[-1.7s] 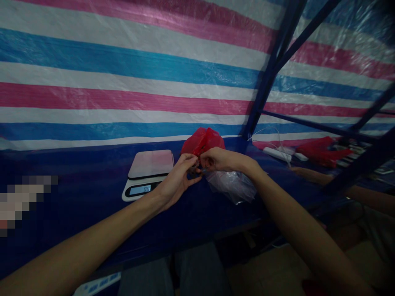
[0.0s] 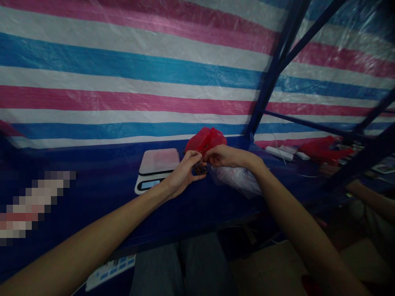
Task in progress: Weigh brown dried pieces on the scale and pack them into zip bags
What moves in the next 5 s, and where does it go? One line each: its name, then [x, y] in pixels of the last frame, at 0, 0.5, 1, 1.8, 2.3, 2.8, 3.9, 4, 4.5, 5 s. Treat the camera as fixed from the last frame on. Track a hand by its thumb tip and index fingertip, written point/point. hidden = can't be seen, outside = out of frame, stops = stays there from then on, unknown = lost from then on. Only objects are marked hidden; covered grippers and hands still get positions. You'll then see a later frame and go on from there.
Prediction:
small clear plastic cup: [198, 169] [196, 166] [187, 151] [190, 164] [188, 168] [186, 165] stops
left hand: [204, 155]/[201, 157] [202, 153]/[199, 156] [203, 155]/[193, 146] [199, 172]/[198, 161] [195, 174]/[193, 163] [195, 173]/[192, 164] [190, 170]/[194, 159] [190, 170]/[194, 160] [191, 171]/[195, 164] [190, 169]/[195, 159]
right hand: [215, 166]/[206, 166] [225, 166]/[217, 170] [208, 162]/[203, 166] [193, 167]/[191, 167] [194, 149]/[193, 148] [187, 161]/[185, 155] [203, 153]/[197, 155] [204, 159]/[201, 162] [199, 167]/[197, 167] [203, 165]/[201, 165]

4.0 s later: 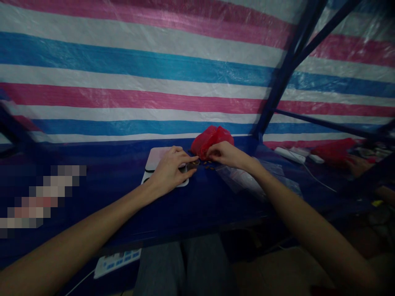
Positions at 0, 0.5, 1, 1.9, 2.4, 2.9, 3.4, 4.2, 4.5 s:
small clear plastic cup: [192, 165] [192, 166] [192, 163] [190, 160] [188, 158] [186, 153] stops
left hand: [196, 169]/[200, 159] [197, 170]/[201, 163] [196, 168]/[201, 157] [194, 164]/[193, 147] [191, 162]/[189, 156] [188, 157]/[184, 146] [187, 156]/[186, 148] [185, 156]/[185, 144] [186, 159]/[186, 147]
right hand: [210, 158]/[207, 161] [204, 166]/[203, 166] [209, 164]/[207, 164] [202, 150]/[200, 150] [199, 152]/[198, 152] [195, 162]/[195, 155] [198, 169]/[192, 161] [197, 158]/[192, 159] [198, 155]/[192, 158]

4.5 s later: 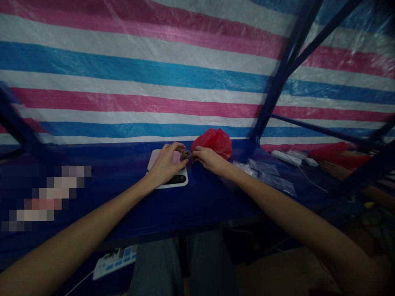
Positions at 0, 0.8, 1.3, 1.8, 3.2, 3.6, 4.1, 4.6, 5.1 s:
small clear plastic cup: [185, 155] [188, 156] [187, 157] [186, 156] [185, 155] [186, 152] [183, 148] [185, 149] [189, 152]
left hand: [186, 160]/[186, 148] [191, 164]/[188, 153] [190, 162]/[190, 152] [188, 161]/[191, 153] [190, 162]/[187, 143] [192, 158]/[191, 145] [189, 153]/[188, 144] [191, 156]/[190, 145] [194, 159]/[188, 146]
right hand: [197, 157]/[191, 159] [188, 153]/[185, 151] [198, 155]/[195, 156] [198, 160]/[196, 160] [188, 151]/[184, 147] [201, 134]/[193, 129] [192, 156]/[188, 159] [194, 142]/[191, 134] [193, 144]/[190, 140]

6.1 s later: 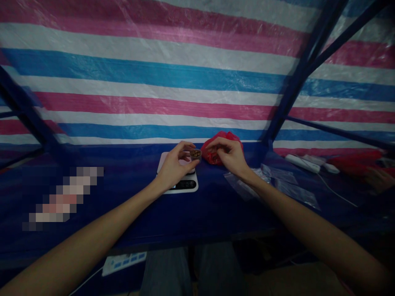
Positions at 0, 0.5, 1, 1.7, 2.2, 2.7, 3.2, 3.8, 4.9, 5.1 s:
small clear plastic cup: [194, 155] [172, 144] [170, 147] [176, 157] [176, 159] [176, 159] [176, 159] [176, 159] hidden hidden
small clear zip bag: hidden hidden hidden hidden hidden hidden hidden [255, 175] [175, 157] [166, 159]
left hand: [199, 161]/[195, 149] [179, 147]/[173, 132] [175, 150]/[167, 132] [177, 162]/[174, 141] [150, 138]/[148, 130] [148, 136]/[148, 129] [152, 138]/[150, 131] [157, 139]/[156, 131] [182, 159]/[193, 138] [163, 155]/[175, 149]
right hand: [221, 153]/[206, 150] [206, 178]/[192, 188] [206, 180]/[189, 185] [235, 144]/[224, 145] [217, 150]/[217, 152] [214, 156]/[212, 157] [218, 150]/[214, 150] [259, 175]/[249, 172] [181, 156]/[175, 160] [172, 159]/[158, 155]

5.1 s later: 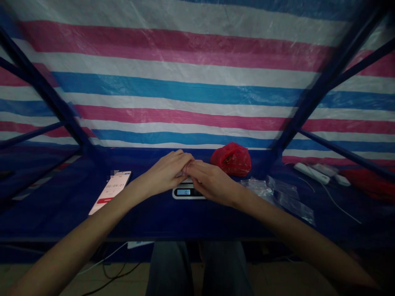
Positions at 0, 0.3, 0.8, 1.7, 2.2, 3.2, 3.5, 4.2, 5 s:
small clear plastic cup: hidden hidden [190, 170] [190, 160] [182, 161] hidden hidden hidden hidden
small clear zip bag: [184, 173] [182, 174] [178, 161] [184, 167] [181, 166] [155, 152] [163, 157] [170, 159] [168, 158]
left hand: [183, 173]/[193, 169] [180, 165]/[186, 162] [178, 161]/[180, 158] [181, 164]/[183, 160] [184, 165]/[184, 159] [162, 150]/[160, 148] [167, 157]/[167, 155] [173, 162]/[173, 158] [173, 157]/[172, 154]
right hand: [191, 180]/[181, 176] [187, 172]/[177, 172] [191, 172]/[192, 164] [190, 165]/[194, 159] [184, 162]/[175, 160] [187, 175]/[186, 164] [186, 172]/[185, 174] [168, 158]/[166, 160] [183, 148]/[181, 148]

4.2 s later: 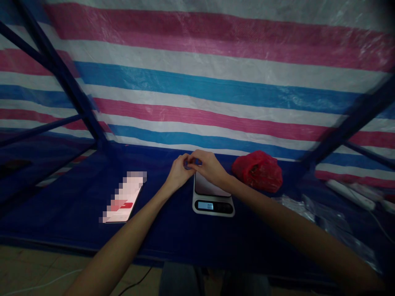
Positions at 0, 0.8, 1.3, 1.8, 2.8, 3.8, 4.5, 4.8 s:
small clear zip bag: [188, 164] [185, 162] [186, 162] [205, 166] [228, 182] [233, 195] [244, 177] [242, 181]
left hand: [193, 168]/[193, 164] [194, 162]/[193, 159] [195, 164]/[192, 154] [220, 178]/[213, 153] [224, 169]/[221, 180] [235, 180]/[232, 187] [159, 173]/[165, 171] [117, 186]/[121, 181]
right hand: [190, 164]/[188, 165] [200, 152]/[198, 151] [190, 149]/[187, 144] [211, 172]/[204, 172] [236, 173]/[235, 181] [235, 179]/[234, 186] [251, 165]/[246, 169] [245, 167]/[242, 169]

